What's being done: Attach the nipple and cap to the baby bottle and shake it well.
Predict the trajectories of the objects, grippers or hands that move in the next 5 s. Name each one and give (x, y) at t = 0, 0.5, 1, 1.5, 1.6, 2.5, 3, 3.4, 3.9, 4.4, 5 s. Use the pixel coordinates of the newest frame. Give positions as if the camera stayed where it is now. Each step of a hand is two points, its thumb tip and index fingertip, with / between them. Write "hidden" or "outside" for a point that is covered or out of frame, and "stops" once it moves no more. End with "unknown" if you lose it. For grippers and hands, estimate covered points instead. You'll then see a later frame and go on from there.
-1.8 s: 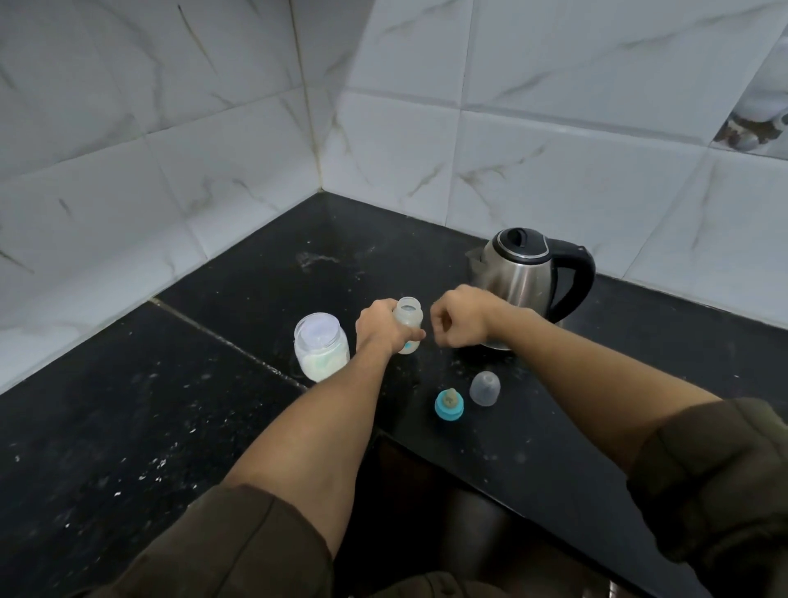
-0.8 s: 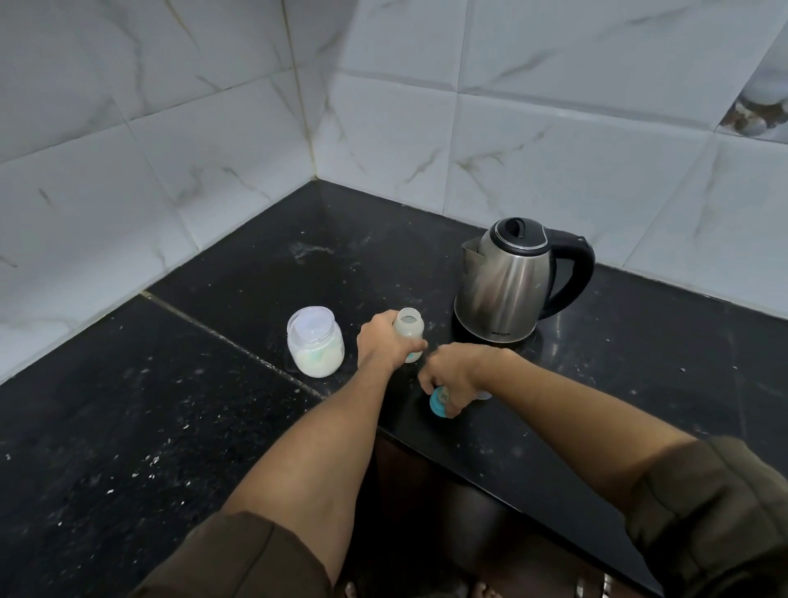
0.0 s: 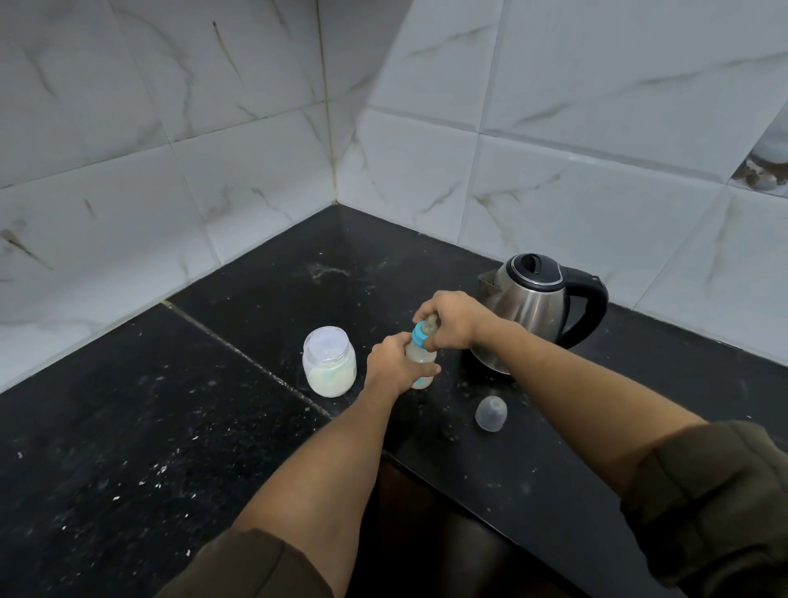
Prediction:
right hand: (426, 344)/(417, 323) (421, 353)/(415, 337) (409, 341)/(437, 339) (413, 347)/(434, 341) (409, 345)/(437, 340) (416, 353)/(420, 330) (421, 357)/(420, 337) (434, 351)/(409, 337) (421, 351)/(421, 337) (405, 339)/(442, 338) (411, 345)/(438, 338)

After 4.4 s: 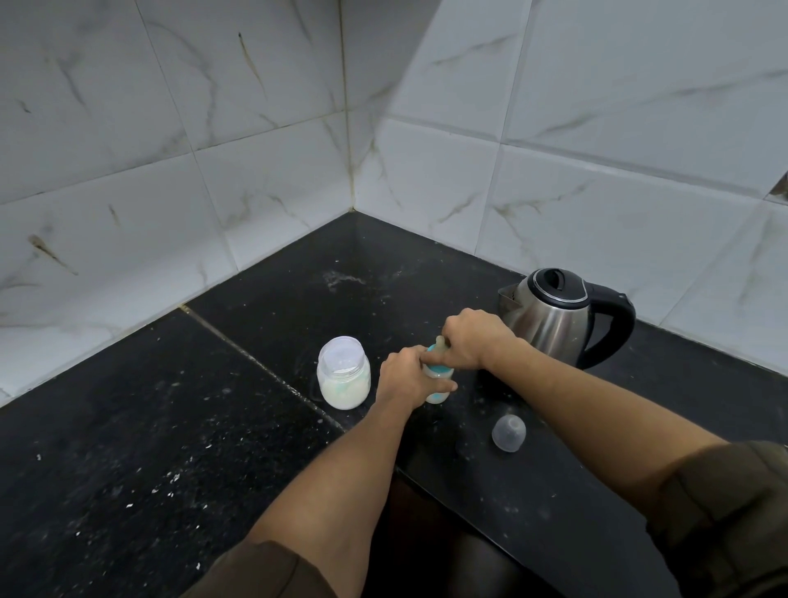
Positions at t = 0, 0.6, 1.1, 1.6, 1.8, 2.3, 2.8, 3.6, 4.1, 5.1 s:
right hand: (421, 353)/(460, 353) (427, 359)/(455, 353) (433, 369)/(444, 349) (428, 363)/(455, 349) (428, 363)/(452, 348) (427, 370)/(448, 342) (420, 366)/(458, 348) (420, 365)/(453, 347) (433, 370)/(439, 343) (432, 361)/(440, 346)

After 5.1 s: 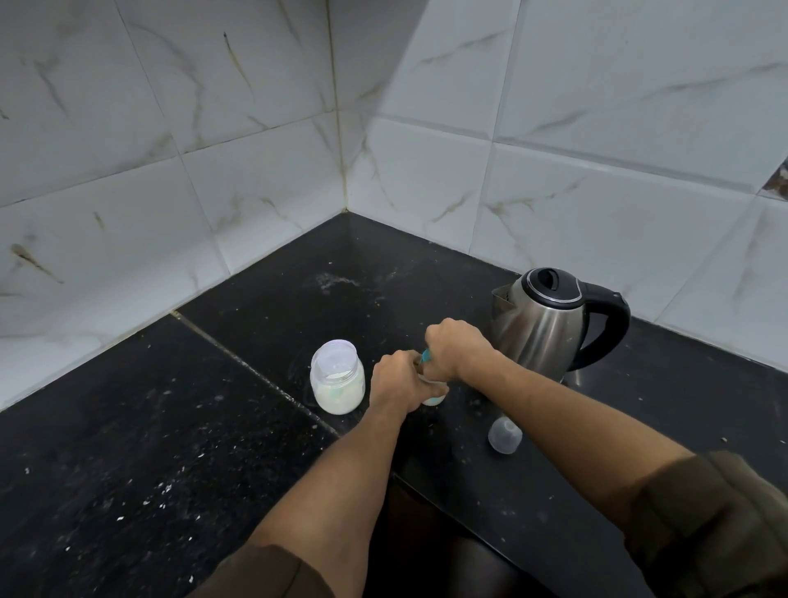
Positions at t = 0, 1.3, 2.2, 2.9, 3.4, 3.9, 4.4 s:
translucent baby bottle: (432, 386) (435, 386) (434, 386) (438, 362) (453, 265) (436, 214) (420, 224)
bottle nipple with blue ring: (427, 356) (435, 360) (434, 368) (436, 334) (478, 229) (471, 189) (443, 178)
clear dome bottle cap: (505, 435) (459, 334) (432, 354) (435, 315) (490, 213) (486, 182) (451, 163)
left hand: (444, 385)/(425, 374) (450, 390)/(427, 368) (447, 387)/(425, 369) (457, 360)/(434, 343) (384, 256)/(397, 283) (375, 256)/(370, 270) (376, 248)/(369, 256)
right hand: (426, 365)/(435, 349) (458, 332)/(457, 323) (432, 362)/(437, 345) (435, 377)/(446, 284) (448, 240)/(495, 198) (442, 188)/(465, 178) (421, 200)/(433, 168)

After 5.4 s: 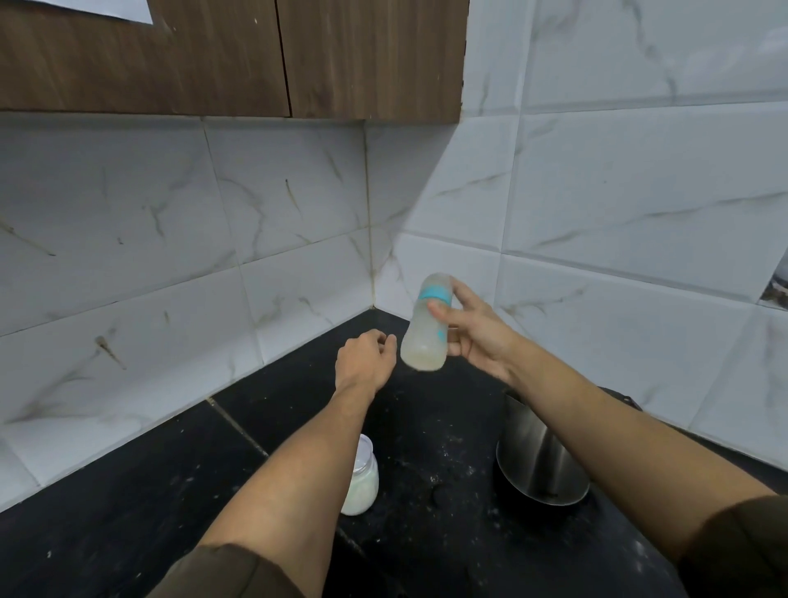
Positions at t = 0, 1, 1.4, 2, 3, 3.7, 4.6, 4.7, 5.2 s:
translucent baby bottle: (427, 338) (452, 290) (454, 294) (430, 334) (455, 300) (443, 326) (451, 312) (466, 290) (449, 312)
bottle nipple with blue ring: (436, 295) (487, 274) (488, 275) (439, 289) (484, 273) (455, 284) (474, 275) (503, 274) (477, 279)
clear dome bottle cap: (438, 282) (497, 270) (499, 270) (442, 276) (492, 266) (459, 271) (479, 265) (512, 270) (482, 272)
right hand: (434, 297)/(440, 278) (458, 270)/(466, 269) (460, 272)/(472, 268) (431, 300)/(439, 277) (468, 271)/(475, 267) (444, 291)/(453, 271) (465, 274)/(474, 266) (484, 264)/(488, 268) (454, 282)/(459, 275)

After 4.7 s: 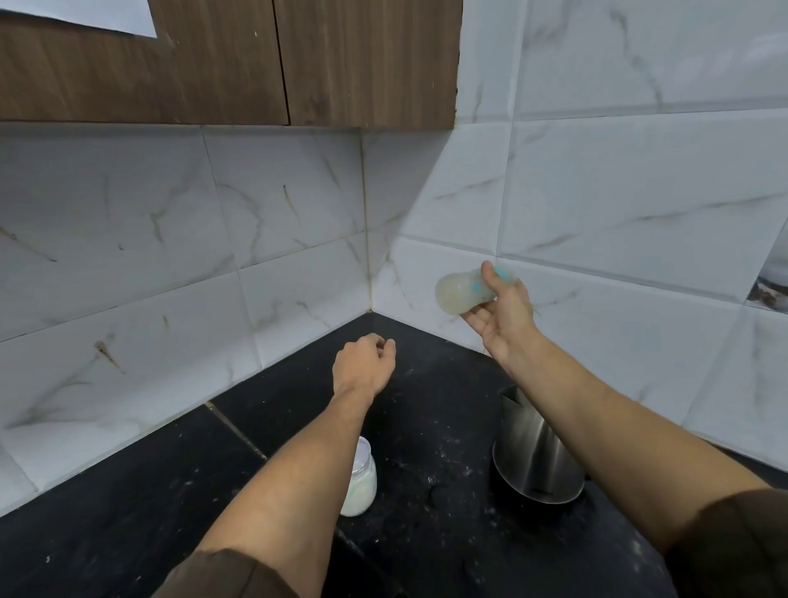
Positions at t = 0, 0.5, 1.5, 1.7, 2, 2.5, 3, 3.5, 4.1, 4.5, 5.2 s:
translucent baby bottle: (462, 292) (445, 313) (437, 322) (449, 296) (449, 292) (451, 298) (440, 321) (430, 335) (453, 299) (448, 307) (442, 326)
bottle nipple with blue ring: (497, 276) (472, 281) (451, 281) (484, 276) (483, 267) (485, 277) (460, 282) (441, 291) (485, 281) (477, 282) (458, 287)
clear dome bottle cap: (506, 273) (477, 274) (455, 271) (493, 272) (492, 262) (492, 272) (464, 273) (445, 278) (492, 276) (485, 277) (462, 277)
right hand: (478, 266)/(483, 270) (450, 284)/(455, 277) (444, 282)/(453, 272) (456, 272)/(461, 273) (464, 262)/(469, 263) (458, 273)/(463, 272) (446, 285)/(452, 277) (435, 293)/(444, 278) (463, 273)/(467, 274) (458, 278)/(461, 279) (443, 292)/(452, 280)

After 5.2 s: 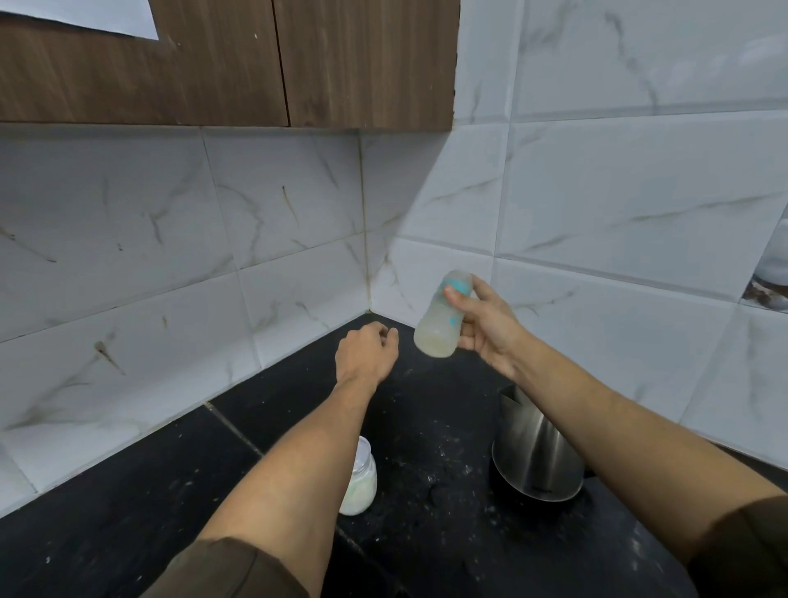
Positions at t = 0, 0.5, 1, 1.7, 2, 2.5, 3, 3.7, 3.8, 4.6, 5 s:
translucent baby bottle: (441, 325) (448, 306) (449, 301) (445, 309) (433, 325) (440, 317) (440, 378) (440, 376) (437, 379) (432, 407) (434, 431)
bottle nipple with blue ring: (457, 287) (476, 278) (481, 280) (468, 276) (444, 283) (462, 282) (463, 366) (461, 343) (456, 345) (435, 365) (430, 383)
clear dome bottle cap: (461, 277) (483, 272) (488, 275) (473, 267) (449, 271) (465, 274) (467, 300) (469, 333) (463, 332) (437, 348) (428, 365)
left hand: (391, 327)/(387, 334) (389, 324)/(385, 332) (385, 325)/(381, 332) (387, 324)/(383, 332) (388, 324)/(384, 331) (388, 323)/(384, 331) (383, 332)/(379, 340) (381, 346)/(378, 354) (381, 348)/(377, 354) (384, 355)/(380, 363) (389, 353)/(385, 360)
right hand: (442, 292)/(451, 280) (462, 275)/(470, 275) (461, 273)/(466, 275) (459, 273)/(465, 271) (434, 288)/(442, 273) (449, 282)/(451, 284) (435, 355)/(438, 368) (441, 348)/(460, 335) (437, 353)/(462, 327) (424, 382)/(442, 335) (422, 402)/(425, 360)

